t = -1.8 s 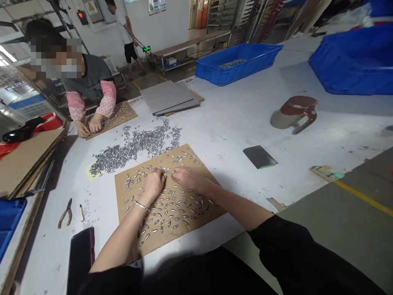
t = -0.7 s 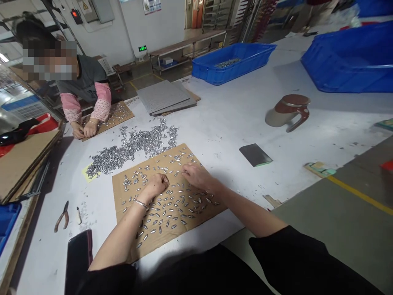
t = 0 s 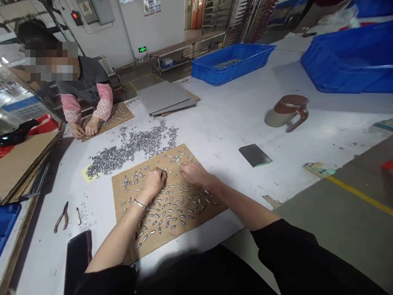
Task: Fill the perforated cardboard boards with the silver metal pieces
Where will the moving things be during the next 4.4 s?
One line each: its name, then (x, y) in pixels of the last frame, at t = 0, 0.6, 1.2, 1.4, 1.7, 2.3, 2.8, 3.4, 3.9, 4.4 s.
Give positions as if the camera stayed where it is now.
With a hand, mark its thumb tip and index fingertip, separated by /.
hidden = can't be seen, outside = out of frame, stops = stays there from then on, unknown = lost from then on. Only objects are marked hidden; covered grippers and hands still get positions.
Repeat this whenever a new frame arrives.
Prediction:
left hand: (163, 176)/(166, 179) (169, 171)/(171, 173) (165, 178)/(169, 181) (165, 177)/(169, 181) (165, 176)/(168, 180) (173, 173)/(175, 175) (176, 173)/(177, 178) (168, 170)/(168, 175) (171, 170)/(173, 174) (173, 172)/(174, 178)
right hand: (183, 172)/(182, 174) (186, 167)/(185, 170) (189, 167)/(188, 168) (191, 168)/(190, 171) (192, 175)/(190, 177) (190, 165)/(190, 167) (199, 172)/(197, 175) (197, 157)/(196, 160) (198, 159)/(196, 159) (213, 188)/(213, 191)

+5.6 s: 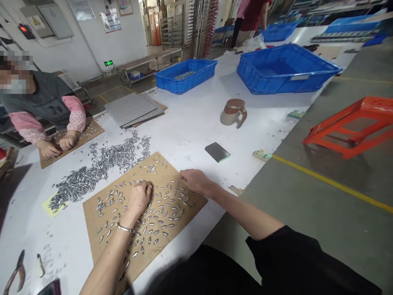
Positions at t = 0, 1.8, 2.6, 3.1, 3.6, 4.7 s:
left hand: (149, 185)/(152, 192) (159, 180)/(163, 184) (151, 170)/(154, 172) (156, 182)/(160, 186) (150, 175)/(154, 178) (150, 167)/(151, 170)

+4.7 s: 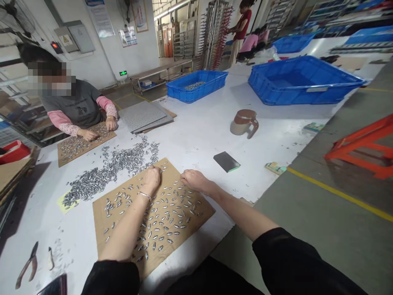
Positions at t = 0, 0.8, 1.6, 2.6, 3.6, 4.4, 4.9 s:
left hand: (158, 171)/(159, 175) (159, 174)/(161, 174) (165, 182)/(168, 186) (144, 210)/(146, 212) (102, 265)/(109, 264) (132, 199)/(136, 203) (141, 188)/(145, 189)
right hand: (184, 179)/(183, 183) (181, 179)/(178, 182) (171, 184)/(174, 187) (202, 202)/(201, 204) (154, 191)/(156, 194) (151, 188)/(152, 190) (155, 187)/(157, 190)

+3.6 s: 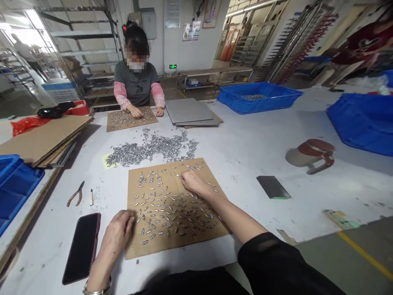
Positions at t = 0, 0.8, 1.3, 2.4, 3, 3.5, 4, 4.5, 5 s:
small oval silver metal piece: hidden hidden hidden hidden (168, 165) (175, 179) hidden hidden hidden
left hand: (132, 216)/(135, 218) (164, 176)/(166, 182) (172, 171)/(174, 174) (170, 172)/(172, 177) (167, 172)/(170, 175) (170, 183)/(173, 185) (164, 170)/(166, 174) (168, 167)/(169, 170) (175, 168)/(177, 171)
right hand: (184, 179)/(184, 182) (182, 175)/(181, 177) (186, 176)/(185, 179) (186, 174)/(187, 178) (186, 176)/(186, 180) (187, 174)/(187, 178) (188, 172)/(188, 175) (188, 168)/(189, 171) (189, 169)/(188, 170)

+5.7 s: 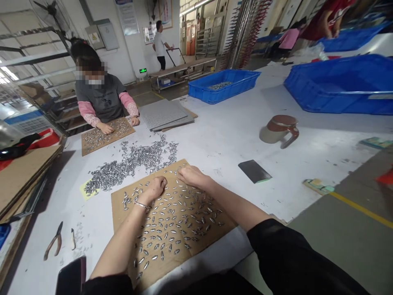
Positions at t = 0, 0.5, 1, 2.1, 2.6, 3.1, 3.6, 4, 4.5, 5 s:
left hand: (163, 183)/(166, 188) (164, 182)/(165, 187) (164, 182)/(166, 187) (164, 182)/(167, 187) (164, 181)/(165, 185) (165, 171)/(166, 172) (171, 177)/(173, 182) (171, 171)/(174, 172) (173, 171)/(176, 174) (173, 174)/(176, 178)

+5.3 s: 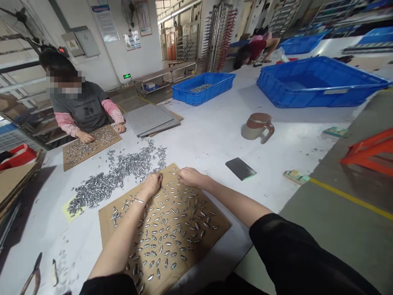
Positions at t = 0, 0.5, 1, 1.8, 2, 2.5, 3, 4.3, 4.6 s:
left hand: (159, 178)/(162, 182) (169, 172)/(171, 174) unknown
right hand: (180, 177)/(181, 179) (176, 174)/(176, 175) (176, 170)/(175, 171) (173, 175)/(173, 176) (176, 179)/(177, 180) (147, 194)/(148, 196) (152, 195)/(153, 197) (138, 218)/(140, 219) (139, 216)/(140, 217)

